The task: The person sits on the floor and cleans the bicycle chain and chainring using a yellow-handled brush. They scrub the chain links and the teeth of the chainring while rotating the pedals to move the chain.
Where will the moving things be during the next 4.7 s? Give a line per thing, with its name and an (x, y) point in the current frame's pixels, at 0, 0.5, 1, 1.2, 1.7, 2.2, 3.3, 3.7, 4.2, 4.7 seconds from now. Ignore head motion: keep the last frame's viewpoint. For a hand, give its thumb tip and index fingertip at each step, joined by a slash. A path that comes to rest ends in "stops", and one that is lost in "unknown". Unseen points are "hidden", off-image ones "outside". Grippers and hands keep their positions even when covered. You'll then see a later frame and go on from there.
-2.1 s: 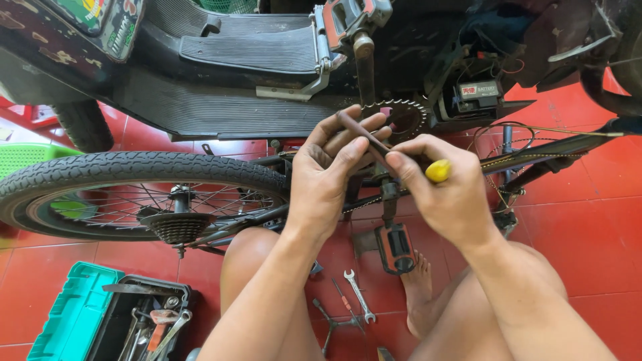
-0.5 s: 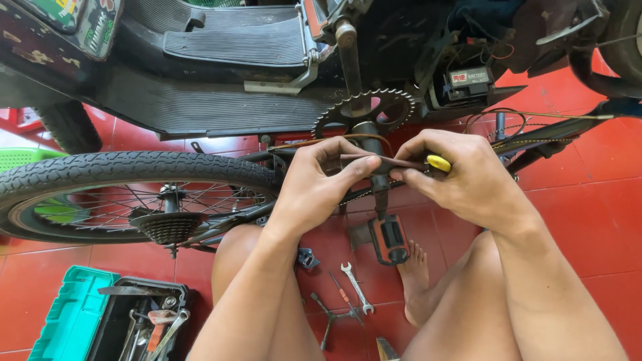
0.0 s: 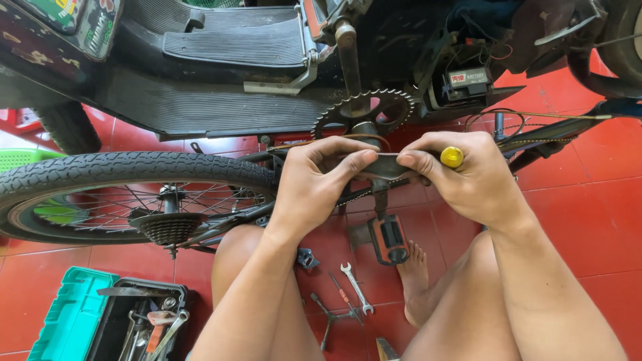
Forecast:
yellow-handled brush: (450, 158) (456, 155) (455, 153) (457, 151) (464, 154) (462, 164) (475, 168) (464, 171) (455, 169) (441, 177)
folded brown sandpaper strip: (386, 164) (387, 167) (386, 161) (387, 162) (389, 163) (388, 174) (382, 168) (378, 172) (374, 180) (380, 187)
left hand: (369, 157)/(374, 150) (369, 163)/(373, 149) (361, 155)/(369, 145) (363, 157)/(370, 145) (358, 166)/(369, 155) (357, 178)/(369, 172) (345, 175)/(355, 154) (338, 178)/(357, 158) (338, 179)/(361, 160) (365, 186)/(375, 174)
right hand: (403, 162)/(399, 163) (407, 164)/(410, 165) (407, 154)/(406, 156) (412, 152)/(407, 154) (412, 160)/(414, 156) (420, 180)/(421, 166) (426, 161)/(422, 155) (423, 176)/(411, 164) (406, 188)/(403, 173) (395, 188)/(397, 176)

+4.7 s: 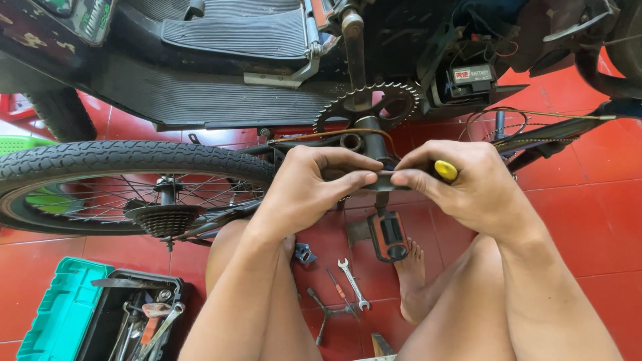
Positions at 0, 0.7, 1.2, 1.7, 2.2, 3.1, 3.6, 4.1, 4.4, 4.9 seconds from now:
yellow-handled brush: (445, 171) (450, 168) (444, 165) (464, 168) (471, 175) (468, 182) (472, 179) (503, 204) (507, 217) (485, 206)
folded brown sandpaper strip: (383, 180) (383, 178) (380, 176) (387, 165) (392, 176) (399, 193) (389, 179) (397, 209) (404, 222) (388, 206)
left hand: (368, 179)/(378, 168) (359, 173)/(374, 162) (358, 176)/(371, 164) (363, 172)/(375, 157) (371, 183)/(386, 164) (379, 197)/(391, 174) (366, 185)/(375, 171) (362, 220)/(363, 202) (366, 240)/(376, 220) (365, 220)/(377, 192)
right hand: (398, 182)/(400, 170) (402, 178)/(400, 171) (400, 182)/(405, 173) (417, 163)/(415, 153) (453, 172)/(430, 162) (423, 185)/(418, 185) (409, 188)/(408, 166) (445, 208)/(439, 196) (442, 246)/(449, 218) (422, 211)/(424, 199)

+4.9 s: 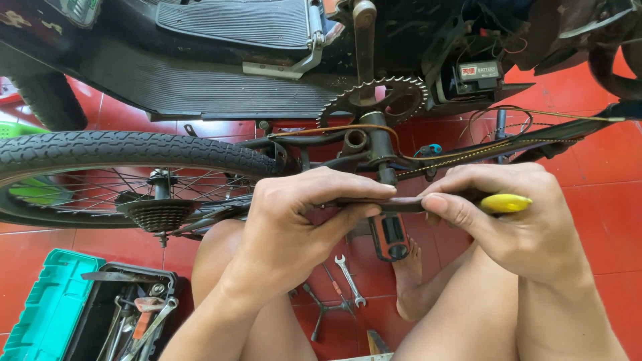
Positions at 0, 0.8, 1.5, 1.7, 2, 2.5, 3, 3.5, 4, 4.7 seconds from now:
yellow-handled brush: (497, 205) (482, 186) (457, 196) (441, 170) (484, 115) (475, 107) (381, 118) (447, 95) (474, 98) (432, 81)
folded brown sandpaper strip: (396, 204) (392, 185) (381, 162) (340, 140) (345, 73) (322, 81) (309, 102) (321, 107) (319, 97) (318, 101)
left hand: (373, 218)/(386, 188) (358, 201)/(367, 184) (359, 166)/(360, 130) (333, 133)/(338, 112) (347, 84)/(342, 75) (329, 87)/(323, 82) (309, 111)/(309, 102) (320, 116)/(316, 111) (317, 104)/(317, 94) (320, 105)/(323, 94)
right hand: (429, 209)/(433, 197) (424, 201)/(429, 178) (398, 191)/(408, 172) (401, 154)/(384, 164) (526, 80)/(459, 87) (503, 64)/(460, 80) (363, 124)/(370, 115) (438, 92)/(448, 87) (467, 91)/(476, 92) (418, 84)/(428, 71)

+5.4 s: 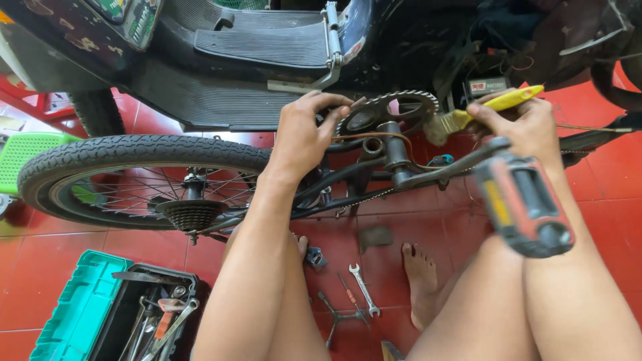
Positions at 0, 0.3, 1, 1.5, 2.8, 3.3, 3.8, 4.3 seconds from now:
yellow-handled brush: (480, 110) (522, 74) (531, 69) (448, 96) (507, 94) (382, 131) (475, 49) (487, 50)
folded brown sandpaper strip: (350, 108) (349, 105) (353, 107) (369, 103) (384, 116) (340, 96) (354, 94) (353, 108)
bicycle crankset with chainring and pedals: (387, 118) (387, 116) (400, 116) (403, 116) (396, 108) stops
left hand: (345, 112)/(349, 104) (347, 110)/(352, 102) (350, 114)/(364, 105) (365, 110)/(377, 100) (374, 130)/(376, 120) (327, 107)/(343, 122) (347, 102)/(347, 91) (352, 110)/(360, 102)
right hand: (478, 112)/(479, 106) (528, 70)/(530, 63) (521, 71)/(521, 62) (432, 102)/(430, 94) (525, 68)/(469, 73) (371, 143)/(368, 122) (459, 58)/(460, 46) (497, 38)/(484, 43)

